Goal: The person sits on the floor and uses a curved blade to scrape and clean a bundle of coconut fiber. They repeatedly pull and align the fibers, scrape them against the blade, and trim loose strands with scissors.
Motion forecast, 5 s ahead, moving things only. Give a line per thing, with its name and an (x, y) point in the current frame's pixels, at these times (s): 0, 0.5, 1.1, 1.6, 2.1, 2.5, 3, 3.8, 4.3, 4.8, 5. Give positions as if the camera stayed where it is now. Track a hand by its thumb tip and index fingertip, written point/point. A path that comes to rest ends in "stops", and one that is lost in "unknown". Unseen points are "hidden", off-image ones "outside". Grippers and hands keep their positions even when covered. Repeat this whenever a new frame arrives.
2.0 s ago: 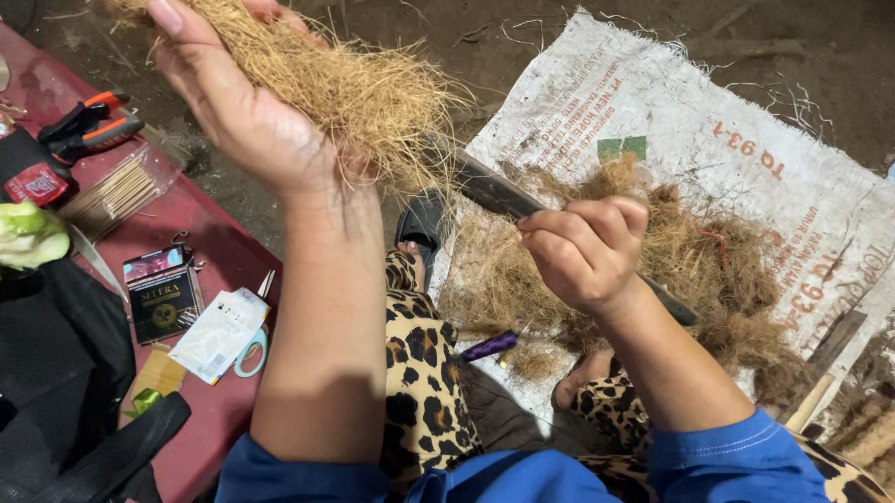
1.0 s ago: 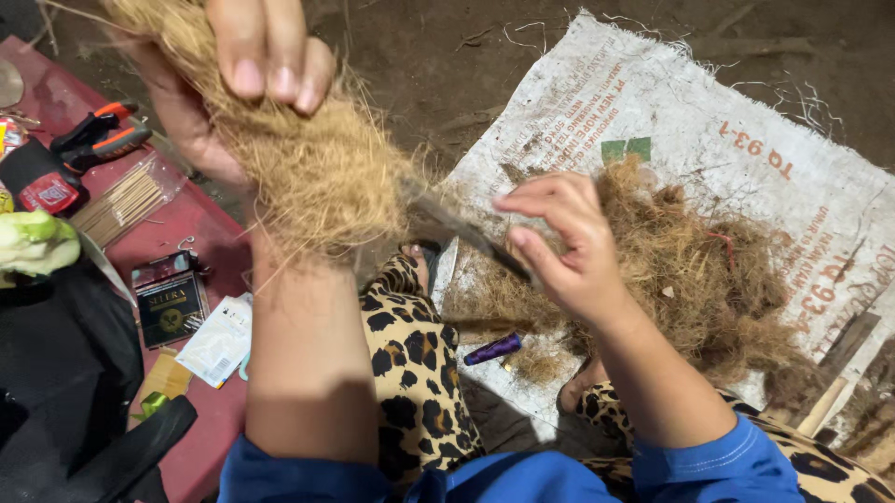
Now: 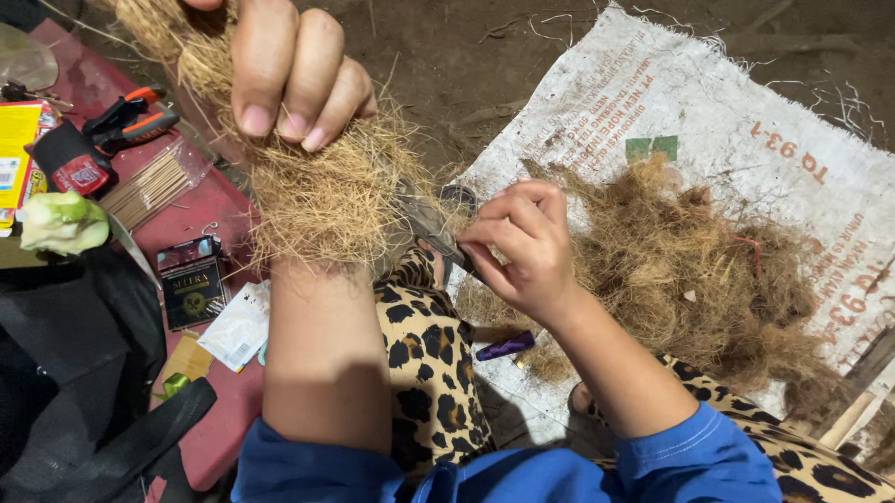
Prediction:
coconut fiber bundle on a dark stick: (319, 182) (333, 179) (355, 154) (381, 114) (497, 91) hidden hidden (524, 90) (401, 102) (393, 115) (397, 115)
scissors with light blue handles: (263, 352) (263, 352) (263, 352) (263, 352) (263, 352) (263, 352) (279, 365) (500, 279) (479, 457) (450, 454) (459, 448)
left hand: (190, 44)/(226, 78) (180, 41)/(263, 113) (215, 14)/(291, 64) outside (415, 24)/(418, 18) (528, 26)/(525, 17) (563, 41)/(559, 27) (498, 21)/outside (289, 51)/(308, 69) (285, 74)/(273, 61) (264, 71)/(231, 48)
right hand: (461, 235)/(468, 233) (490, 230)/(492, 236) (496, 230)/(501, 229) (566, 185)/(565, 167) (467, 285)/(453, 276) (361, 287)/(329, 268) (344, 287)/(339, 280) (594, 274)/(598, 272) (536, 395)/(538, 396) (464, 486)/(484, 458) (476, 472)/(490, 442)

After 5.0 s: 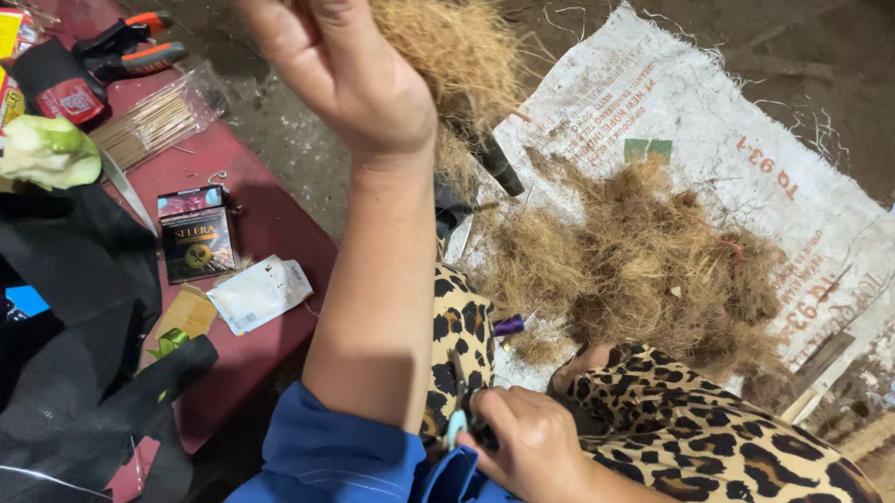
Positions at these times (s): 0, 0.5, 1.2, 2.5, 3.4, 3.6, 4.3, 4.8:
coconut fiber bundle on a dark stick: (454, 59) (377, 37) (385, 36) (597, 64) (538, 73) (576, 102) (622, 113) (619, 93)
scissors with light blue handles: (460, 408) (506, 261) (483, 229) (247, 272) (242, 319) stops
left hand: outside outside outside (578, 27)/outside outside (481, 2)/outside outside outside
right hand: (465, 437)/(482, 408) (522, 275)/(490, 276) (505, 222)/(461, 239) (317, 280)/(273, 248) (593, 212)/(605, 178) (584, 190)/(592, 165) (622, 215)/(642, 198) (631, 210)/(633, 203)

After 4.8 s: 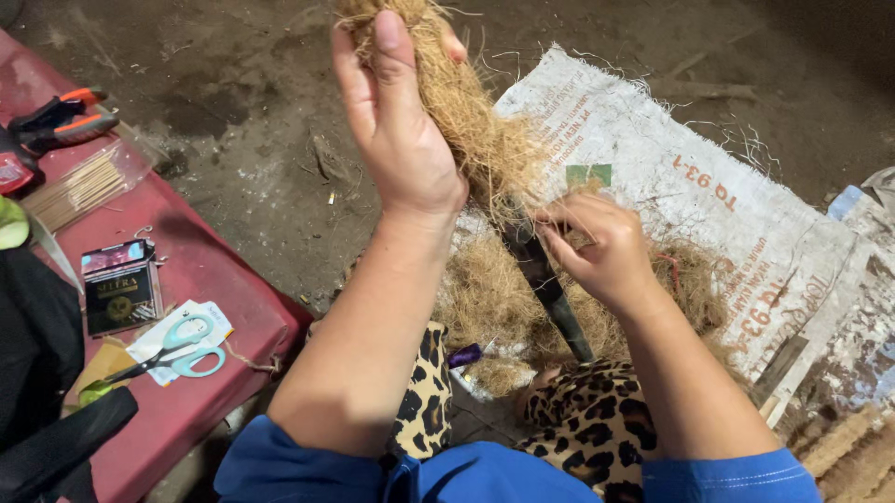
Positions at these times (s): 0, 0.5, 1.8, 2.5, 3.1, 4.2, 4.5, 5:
coconut fiber bundle on a dark stick: (473, 126) (486, 134) (412, 122) (481, 141) (466, 126) (431, 137) (432, 149) (438, 115)
left hand: (388, 36)/(404, 15) (416, 29)/(438, 16) (306, 13)/(343, 2) (415, 19)/(434, 5) (383, 16)/outside (336, 15)/outside (348, 19)/(403, 6) (337, 10)/outside
right hand: (545, 228)/(545, 221) (544, 238)/(548, 219) (611, 201)/(614, 182) (521, 243)/(536, 226) (522, 217)/(533, 221) (526, 227)/(538, 233) (519, 246)/(520, 236) (511, 209)/(516, 213)

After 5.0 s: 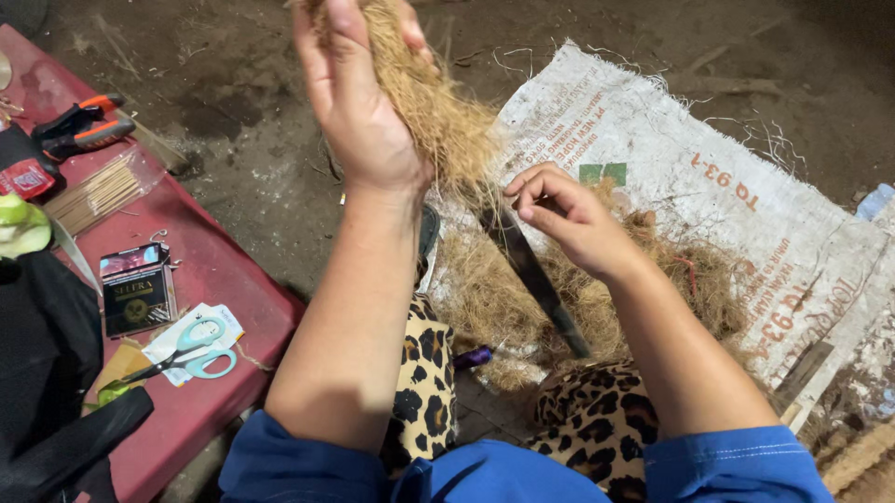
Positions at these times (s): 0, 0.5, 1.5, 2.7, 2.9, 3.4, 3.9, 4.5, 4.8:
coconut fiber bundle on a dark stick: (441, 119) (365, 94) (357, 113) (381, 94) (377, 94) (362, 90) (380, 98) (392, 166) (369, 176)
left hand: (336, 15)/outside (211, 16)/(242, 2) (216, 27)/(263, 12) (222, 35)/(244, 14) (213, 35)/(248, 19) (196, 36)/(212, 11) (224, 28)/(246, 4) (295, 20)/(358, 43) (265, 28)/(317, 45)
right hand: (520, 210)/(525, 214) (531, 235)/(517, 215) (522, 242)/(525, 209) (457, 289)/(457, 288) (467, 306)/(469, 302) (553, 325)/(559, 322) (544, 262)/(548, 265) (490, 233)/(493, 252) (541, 215)/(543, 232)

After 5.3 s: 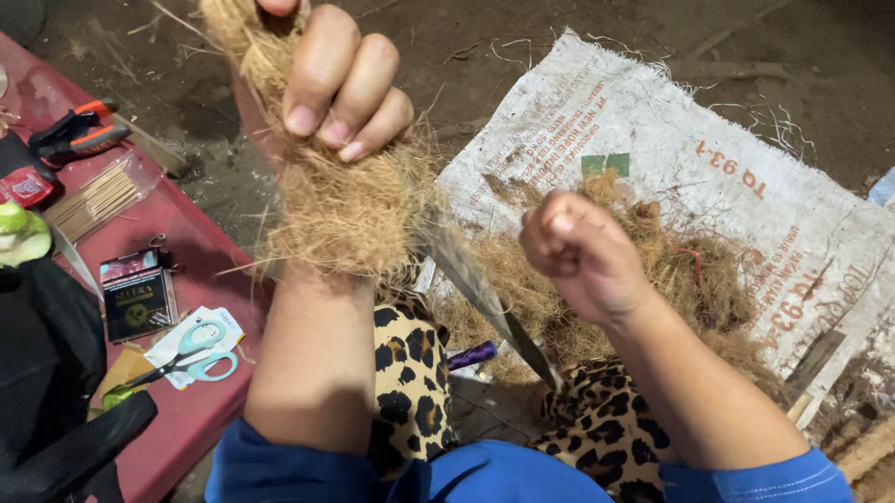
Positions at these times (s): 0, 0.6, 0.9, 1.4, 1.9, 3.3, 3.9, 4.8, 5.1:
coconut fiber bundle on a dark stick: (343, 193) (344, 174) (350, 145) (339, 123) (351, 122) (399, 120) (407, 125) (418, 125) (416, 125)
left hand: (238, 36)/(281, 44) (223, 37)/(275, 36) (220, 41)/(269, 36) (175, 41)/(226, 20) (179, 43)/(224, 20) (245, 43)/(276, 17) (264, 44)/(295, 22) (276, 47)/(305, 24) (276, 48)/(305, 29)
right hand: (558, 218)/(569, 245) (561, 286)/(586, 307) (500, 371)/(526, 377) (510, 355)/(536, 357) (486, 383)/(498, 383) (517, 220)/(528, 216) (534, 210)/(545, 213) (530, 219)/(539, 227) (527, 223)/(535, 224)

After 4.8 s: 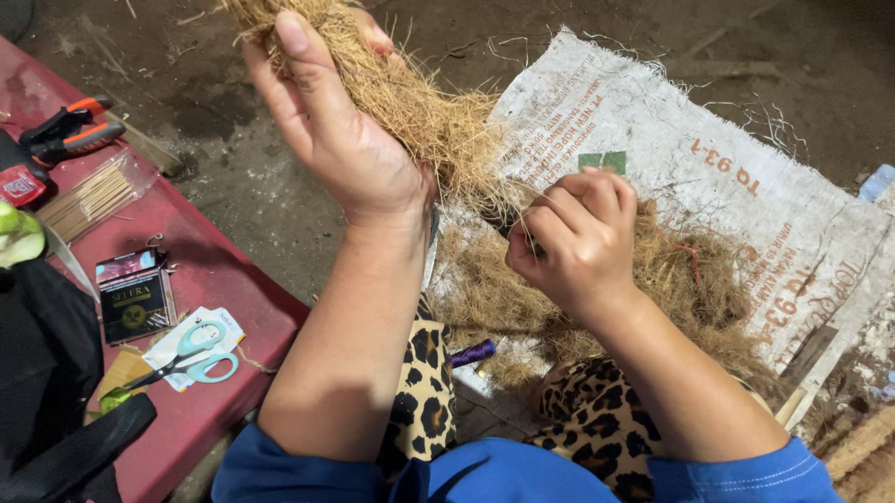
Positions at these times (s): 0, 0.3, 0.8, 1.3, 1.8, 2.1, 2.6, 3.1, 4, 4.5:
coconut fiber bundle on a dark stick: (422, 119) (421, 119) (427, 118) (417, 115) (426, 118) (421, 121) (350, 108) (295, 171) (278, 187) (301, 188)
left hand: (283, 37)/(311, 15) (283, 38)/(312, 20) (294, 42)/(308, 14) (289, 48)/(296, 21) (306, 48)/(317, 22) (298, 49)/(311, 23) (183, 32)/(224, 11) (138, 46)/(189, 25) (170, 81)/(191, 116) (173, 69)/(214, 118)
right hand: (530, 216)/(538, 224) (527, 220)/(535, 220) (527, 220)/(538, 225) (514, 224)/(527, 223) (521, 216)/(532, 211) (530, 202)/(539, 209) (509, 223)/(502, 199) (488, 255)/(482, 238) (453, 270)/(460, 268) (479, 270)/(480, 269)

